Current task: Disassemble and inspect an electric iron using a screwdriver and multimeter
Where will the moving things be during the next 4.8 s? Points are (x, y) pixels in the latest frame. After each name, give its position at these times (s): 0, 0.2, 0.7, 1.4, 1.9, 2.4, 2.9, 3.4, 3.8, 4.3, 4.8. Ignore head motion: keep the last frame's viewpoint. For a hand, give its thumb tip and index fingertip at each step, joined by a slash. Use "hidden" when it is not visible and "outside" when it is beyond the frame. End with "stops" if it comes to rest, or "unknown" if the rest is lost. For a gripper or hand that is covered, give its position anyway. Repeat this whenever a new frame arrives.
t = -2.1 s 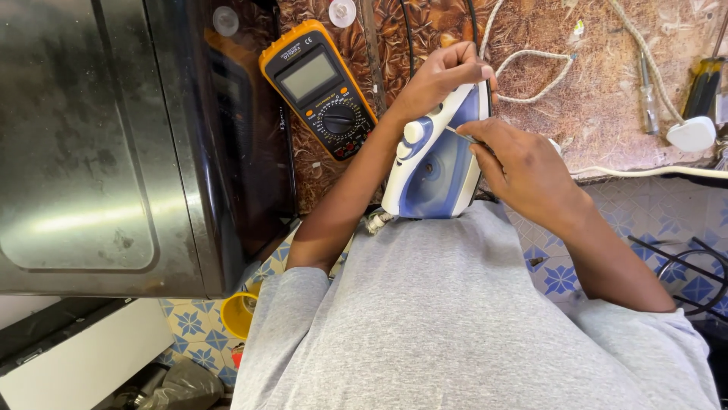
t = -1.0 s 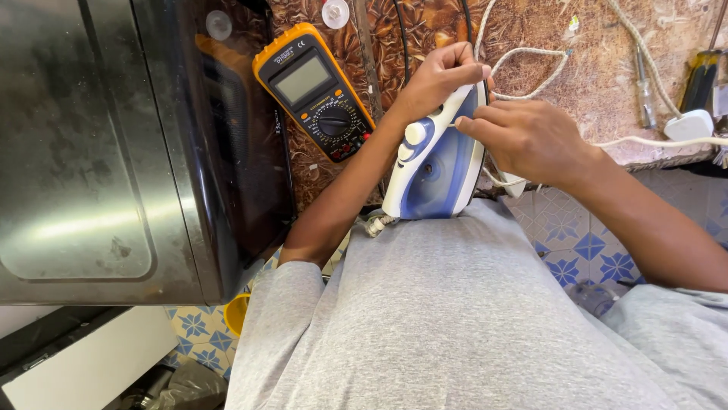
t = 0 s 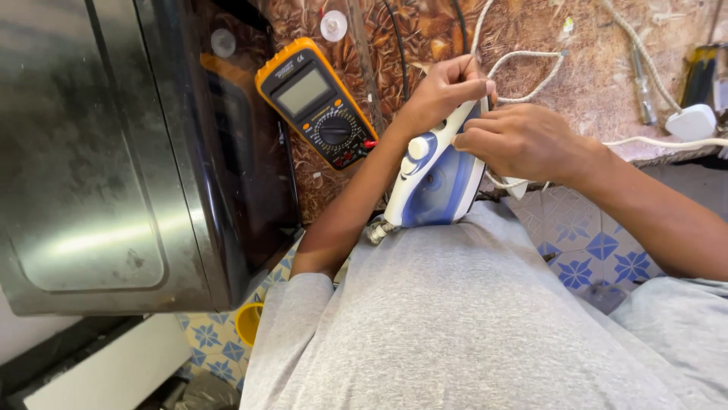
slim metal screwdriver: hidden hidden hidden (438, 155) (452, 158) (454, 159) hidden hidden hidden hidden (448, 181)
left hand: (491, 91)/(472, 94) (496, 92)/(475, 96) (492, 89)/(470, 94) (474, 80)/(453, 85) (472, 76)/(451, 83) (469, 76)/(449, 83) (471, 78)/(453, 86) (465, 80)/(444, 86) (457, 75)/(436, 84) (449, 77)/(429, 81) (457, 72)/(434, 95)
right hand: (470, 145)/(461, 144) (473, 145)/(471, 147) (454, 151)/(466, 145) (443, 157)/(451, 160) (454, 168)/(453, 155) (452, 163)/(448, 157) (453, 155)/(455, 151) (457, 150)/(448, 147) (441, 142)/(437, 149) (429, 157)/(439, 151) (457, 196)/(437, 168)

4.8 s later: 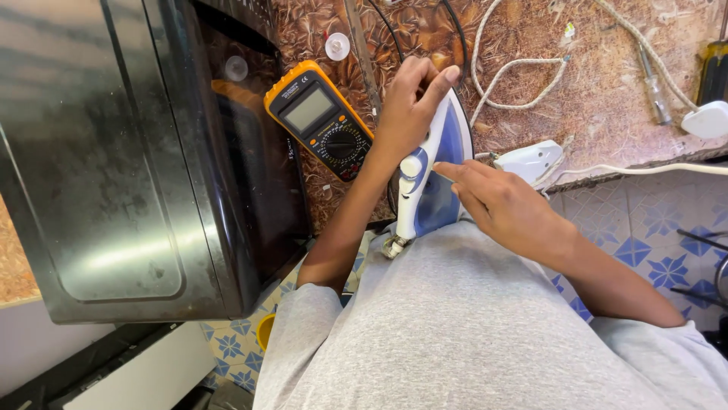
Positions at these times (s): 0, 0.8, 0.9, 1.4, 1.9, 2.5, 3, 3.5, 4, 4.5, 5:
blue and white electric iron: (436, 169) (441, 173) (440, 172) (439, 173) (440, 173) (441, 176) (445, 179) (446, 187) (443, 186) stops
slim metal screwdriver: (449, 179) (461, 156) (462, 153) (475, 136) (469, 137) (470, 138) (481, 141) (478, 144) (475, 146) stops
left hand: (453, 73)/(433, 97) (444, 75)/(429, 105) (441, 74)/(429, 106) (439, 78)/(430, 108) (444, 80)/(435, 108) (450, 89)/(442, 102) (463, 93)/(447, 112) (472, 104)/(448, 112) (436, 124)/(458, 104) (415, 132)/(458, 111) (425, 133)/(457, 115)
right hand: (458, 193)/(437, 166) (474, 178)/(447, 156) (468, 167)/(461, 143) (475, 149)/(465, 126) (470, 146)/(458, 133) (461, 147)/(461, 131) (465, 146)/(465, 139) (462, 149)/(464, 144) (456, 150)/(458, 145) (458, 157)/(458, 150) (463, 157)/(459, 156)

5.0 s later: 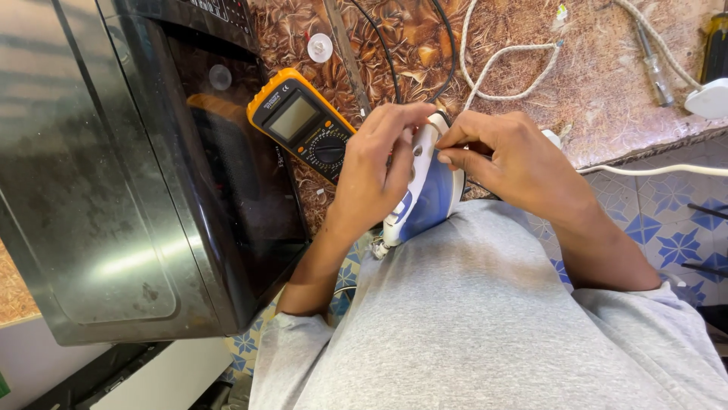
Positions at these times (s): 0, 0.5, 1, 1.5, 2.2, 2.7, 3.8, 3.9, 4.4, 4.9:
blue and white electric iron: (427, 182) (419, 184) (409, 173) (416, 165) (424, 165) (422, 168) (417, 166) (419, 163) (432, 140) (470, 141)
slim metal screwdriver: (461, 148) (453, 160) (446, 170) (448, 165) (440, 148) (438, 153) (458, 162) (460, 163) hidden hidden
left hand: (405, 133)/(437, 113) (448, 102)/(437, 114) (423, 83)/(407, 101) (450, 66)/(434, 85) (465, 69)/(449, 88) (462, 72)/(443, 90) (435, 70)/(427, 92) (428, 55)/(426, 80) (452, 28)/(445, 50) (414, 29)/(402, 46)
right hand: (448, 155)/(444, 154) (445, 153)/(449, 143) (449, 180)/(430, 155) (449, 176)/(428, 151) (475, 162)/(445, 145) (462, 168)/(438, 154) (462, 192)/(428, 159) (472, 187)/(445, 150) (414, 190)/(456, 108) (509, 149)/(488, 78)

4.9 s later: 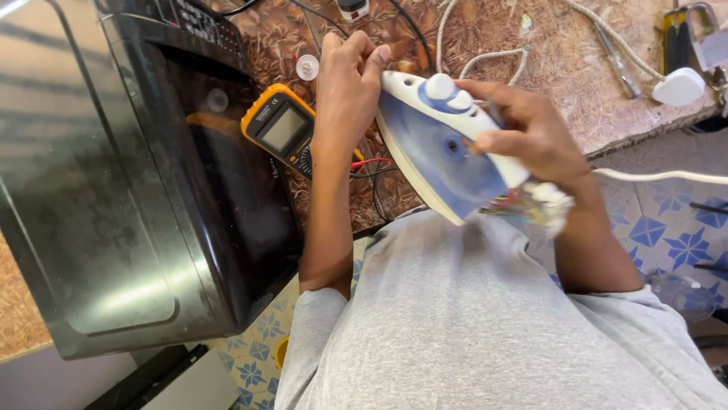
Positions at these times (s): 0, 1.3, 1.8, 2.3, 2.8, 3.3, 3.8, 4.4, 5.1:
blue and white electric iron: (446, 146) (438, 197) (456, 206) (458, 206) (458, 198) (433, 184) (416, 173) (424, 158) (420, 158)
slim metal screwdriver: hidden (495, 151) (512, 191) (505, 169) (491, 138) (463, 155) (439, 169) (444, 151) hidden
left hand: (384, 50)/(377, 65) (404, 178)/(404, 153) (450, 215)/(433, 177) (452, 198)/(437, 166) (436, 177)/(425, 153) (396, 170)/(401, 140) (391, 169)/(393, 136) (414, 136)/(419, 114) (410, 126)/(411, 113)
right hand: (479, 149)/(457, 87) (459, 184)/(460, 127) (465, 231)/(459, 172) (466, 202)/(456, 165) (450, 177)/(451, 147) (474, 177)/(466, 127) (462, 194)/(446, 163) (468, 182)/(449, 145) (466, 166)/(441, 135)

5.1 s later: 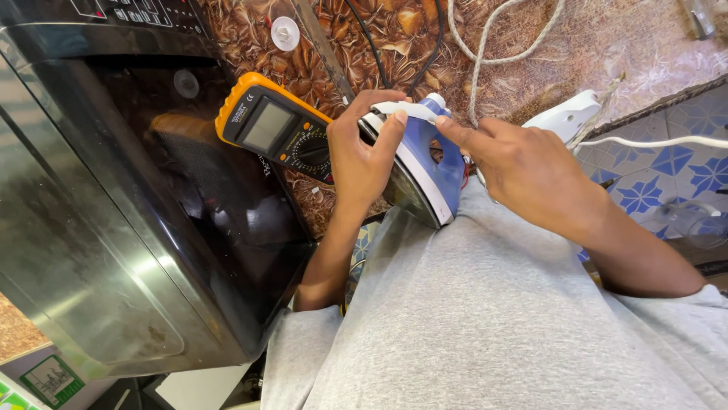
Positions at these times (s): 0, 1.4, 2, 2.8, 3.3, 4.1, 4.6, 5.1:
blue and white electric iron: (419, 159) (426, 160) (435, 151) stops
slim metal screwdriver: hidden (475, 182) (461, 194) (491, 178) (470, 161) stops
left hand: (403, 121)/(404, 103) (409, 135)/(413, 112) (427, 131)/(429, 103) (443, 142)/(433, 111) (431, 132)/(424, 104) stops
right hand: (476, 155)/(443, 119) (464, 172)/(438, 151) (453, 167)/(436, 178) (483, 175)/(456, 135) (474, 178)/(463, 134) (477, 174)/(460, 144) stops

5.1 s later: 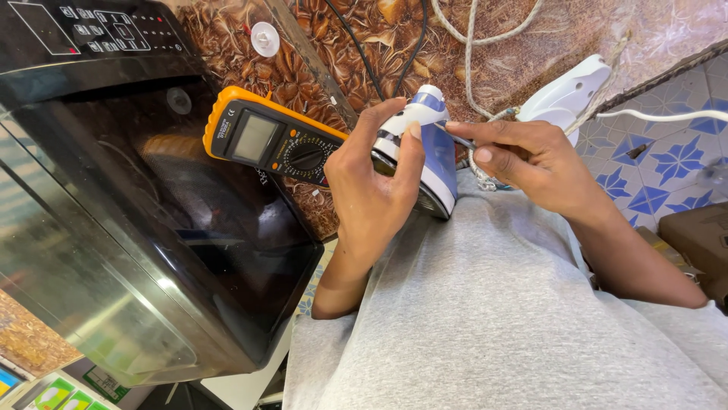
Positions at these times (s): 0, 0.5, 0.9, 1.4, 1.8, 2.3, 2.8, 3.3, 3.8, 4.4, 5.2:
blue and white electric iron: (422, 150) (427, 147) (423, 149) (432, 165) (458, 168) (453, 171) (408, 184) (401, 180) (432, 170) (432, 173) (397, 173)
slim metal screwdriver: (466, 143) (469, 139) (497, 107) (493, 153) (498, 154) (486, 160) (485, 154) (466, 174) (473, 164) (487, 166) (501, 122)
left hand: (412, 134)/(401, 104) (437, 142)/(423, 106) (420, 147)/(400, 102) (436, 180)/(385, 83) (457, 195)/(451, 105) (454, 195)/(436, 119) (374, 218)/(362, 188) (373, 206)/(366, 176) (432, 186)/(417, 151) (441, 192)/(411, 159) (387, 171)/(355, 145)
right hand: (477, 160)/(456, 132) (471, 145)/(451, 107) (496, 133)/(488, 89) (446, 179)/(419, 136) (461, 184)/(449, 148) (459, 183)/(447, 144) (466, 183)/(458, 124) (442, 198)/(431, 146) (450, 187)/(434, 144) (456, 180)/(443, 145) (473, 154)/(458, 101)

